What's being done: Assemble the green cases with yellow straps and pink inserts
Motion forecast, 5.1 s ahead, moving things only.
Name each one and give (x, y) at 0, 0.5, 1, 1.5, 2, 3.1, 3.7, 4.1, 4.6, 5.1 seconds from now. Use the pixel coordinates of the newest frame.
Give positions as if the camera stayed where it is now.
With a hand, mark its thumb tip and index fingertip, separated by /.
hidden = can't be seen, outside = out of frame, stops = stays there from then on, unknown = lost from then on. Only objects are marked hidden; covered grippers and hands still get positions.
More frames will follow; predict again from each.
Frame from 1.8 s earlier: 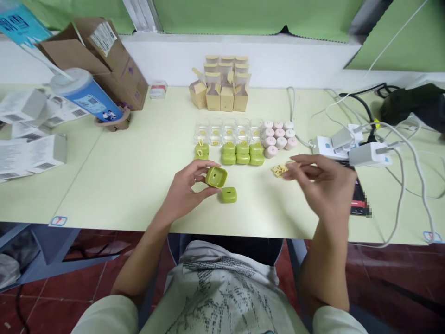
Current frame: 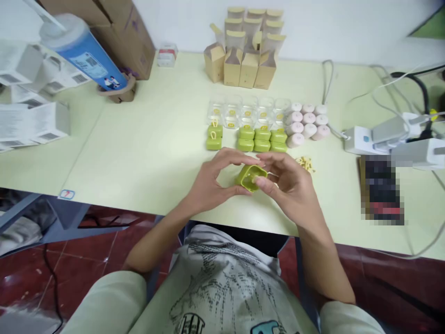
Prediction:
green case: (252, 177) (256, 185) (257, 185) (254, 185) (241, 180) (230, 124) (228, 132) (229, 132) (228, 131) (233, 132)
yellow strap: (253, 179) (250, 178) (247, 177) (244, 176) (239, 171) hidden hidden hidden hidden (234, 125)
left hand: (259, 194)/(258, 165) (263, 199)/(267, 174) (256, 171)/(242, 182) (253, 168)/(239, 178) (242, 163)/(232, 171) (217, 149)/(218, 134) (216, 148)/(217, 131) (215, 151)/(212, 123) (213, 147)/(209, 123) (214, 144)/(210, 126)
right hand: (256, 179)/(261, 159) (252, 183)/(253, 169) (252, 188)/(258, 174) (248, 192)/(256, 178) (240, 191)/(242, 174) (233, 129)/(226, 122) (234, 131)/(231, 133) (240, 126)/(230, 125) (237, 127)/(228, 125) (327, 159)/(325, 164)

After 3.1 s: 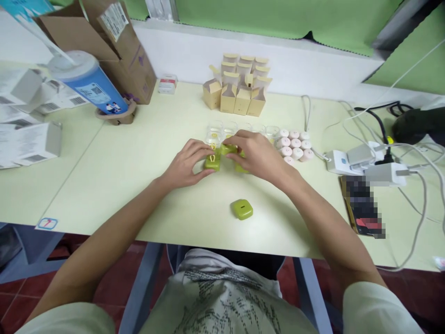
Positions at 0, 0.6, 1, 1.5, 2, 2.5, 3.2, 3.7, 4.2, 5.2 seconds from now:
green case: (241, 209) (241, 209) (241, 209) (241, 209) (241, 209) (246, 208) (237, 186) (239, 187) (253, 203) (252, 204)
yellow strap: hidden hidden hidden hidden hidden hidden (292, 181) (307, 178) (266, 202) hidden
left hand: (216, 171)/(216, 157) (215, 170)/(215, 154) (213, 173)/(211, 147) (212, 169)/(207, 147) (214, 167)/(209, 150) (244, 224)/(256, 204) (246, 204)/(241, 178) (251, 205)/(241, 177) (260, 217)/(260, 194) (264, 223)/(259, 194)
right hand: (231, 153)/(224, 147) (231, 154)/(227, 155) (236, 150)/(226, 148) (234, 151)/(225, 148) (315, 180)/(314, 185) (296, 187)/(291, 185) (300, 186)/(294, 187) (310, 180)/(298, 171) (267, 206)/(263, 204) (258, 204)/(252, 208)

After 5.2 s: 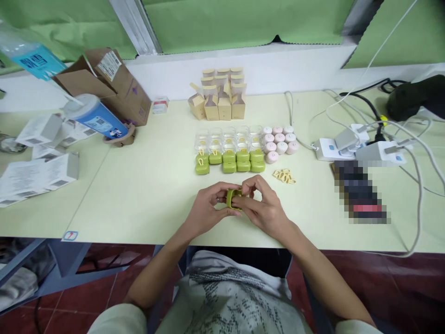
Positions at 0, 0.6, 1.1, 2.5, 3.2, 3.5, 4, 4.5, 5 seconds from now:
green case: (234, 199) (238, 199) (239, 203) (231, 201) (219, 190) (216, 180) (215, 170) stops
yellow strap: hidden (240, 197) hidden hidden (217, 183) (216, 174) (215, 164) (215, 161) (215, 161)
left hand: (245, 216)/(240, 190) (243, 208)/(242, 189) (245, 211)/(248, 192) (231, 184)/(226, 199) (204, 177)/(205, 179) (201, 170)/(201, 163) (201, 173)/(204, 169) stops
right hand: (238, 198)/(232, 203) (236, 205)/(236, 186) (233, 207)/(238, 191) (229, 207)/(234, 195) (221, 197)/(220, 189) (216, 185)/(218, 180) (223, 180)/(215, 182) (221, 183)/(214, 183) (233, 169)/(228, 155)

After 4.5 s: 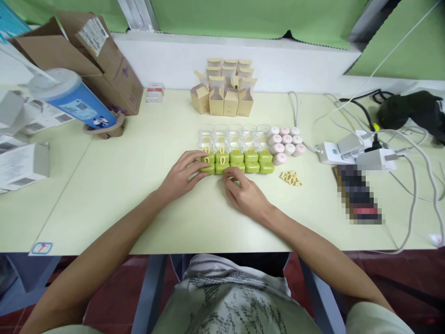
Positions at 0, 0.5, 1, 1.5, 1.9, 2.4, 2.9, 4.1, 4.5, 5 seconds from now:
green case: (237, 166) (237, 166) (236, 169) (237, 213) (238, 214) (208, 201) (217, 202) (222, 195) (246, 208) (248, 212)
green case: (236, 157) (236, 157) (235, 157) (234, 196) (236, 198) (233, 198) (233, 201) (235, 210) stops
green case: (251, 157) (250, 157) (249, 157) (248, 193) (249, 195) (249, 195) (250, 201) (254, 209) hidden hidden
green case: (252, 167) (252, 167) (251, 168) (257, 190) (263, 212) (274, 199) (267, 202) stops
yellow strap: hidden hidden hidden hidden hidden hidden hidden (308, 181) (260, 211) hidden
left hand: (208, 173)/(210, 169) (209, 175)/(210, 165) (206, 173)/(211, 165) (226, 212)/(232, 203) (239, 223)/(243, 212) (206, 210)/(215, 199) (225, 209)/(229, 198) (231, 209)/(224, 183) (255, 227)/(250, 193) (259, 239)/(256, 201)
right hand: (229, 185)/(220, 184) (243, 170)/(239, 155) (241, 171)/(237, 157) (243, 211)/(237, 196) (253, 219)/(256, 207) (264, 205)/(269, 194) (255, 205)/(250, 195) (294, 185)/(307, 177) (262, 215)/(257, 217) (256, 218)/(253, 225)

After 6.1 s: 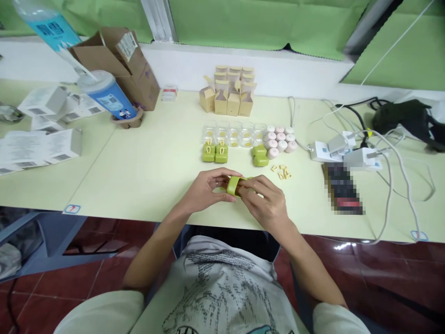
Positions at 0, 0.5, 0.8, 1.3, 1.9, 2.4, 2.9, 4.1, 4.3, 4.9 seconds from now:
green case: (233, 186) (233, 188) (235, 188) (234, 191) (234, 190) (241, 187) (246, 188) (241, 152) (236, 153) (233, 148)
yellow strap: hidden (238, 187) hidden hidden hidden hidden (236, 181) (241, 146) (236, 147) (234, 144)
left hand: (239, 206)/(240, 179) (238, 209)/(239, 178) (242, 211)/(243, 181) (241, 212)/(242, 183) (243, 210)/(244, 181) (243, 201)/(245, 174) (238, 179)/(234, 182) (206, 141)/(200, 141) (208, 153)/(202, 146) (213, 161)/(205, 147)
right hand: (240, 190)/(235, 195) (245, 195)/(237, 196) (244, 196)/(235, 197) (241, 197)/(232, 199) (243, 195)/(233, 199) (239, 190)/(242, 173) (238, 188)/(241, 178) (242, 156)/(241, 151) (240, 154)/(236, 150) (240, 152)/(235, 150)

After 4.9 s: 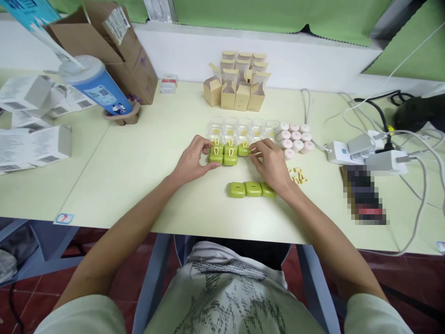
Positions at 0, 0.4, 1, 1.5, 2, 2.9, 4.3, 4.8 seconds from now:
green case: (237, 189) (237, 189) (239, 179) (257, 201) (258, 198) (267, 197) (251, 166) (245, 161)
yellow strap: hidden hidden (300, 172) hidden hidden (255, 189) (248, 160) (247, 155)
left hand: (222, 164)/(212, 147) (241, 197)/(240, 171) (243, 190)/(241, 166) (259, 215)/(265, 186) (261, 209)/(264, 183) (260, 192)/(254, 190) (213, 170)/(211, 156) (212, 170)/(212, 156)
right hand: (252, 154)/(247, 151) (303, 177)/(308, 175) (301, 176)/(295, 173) (263, 203)/(257, 205) (262, 201)/(255, 205) (260, 197)/(258, 181) (250, 165)/(251, 161) (250, 163)/(250, 160)

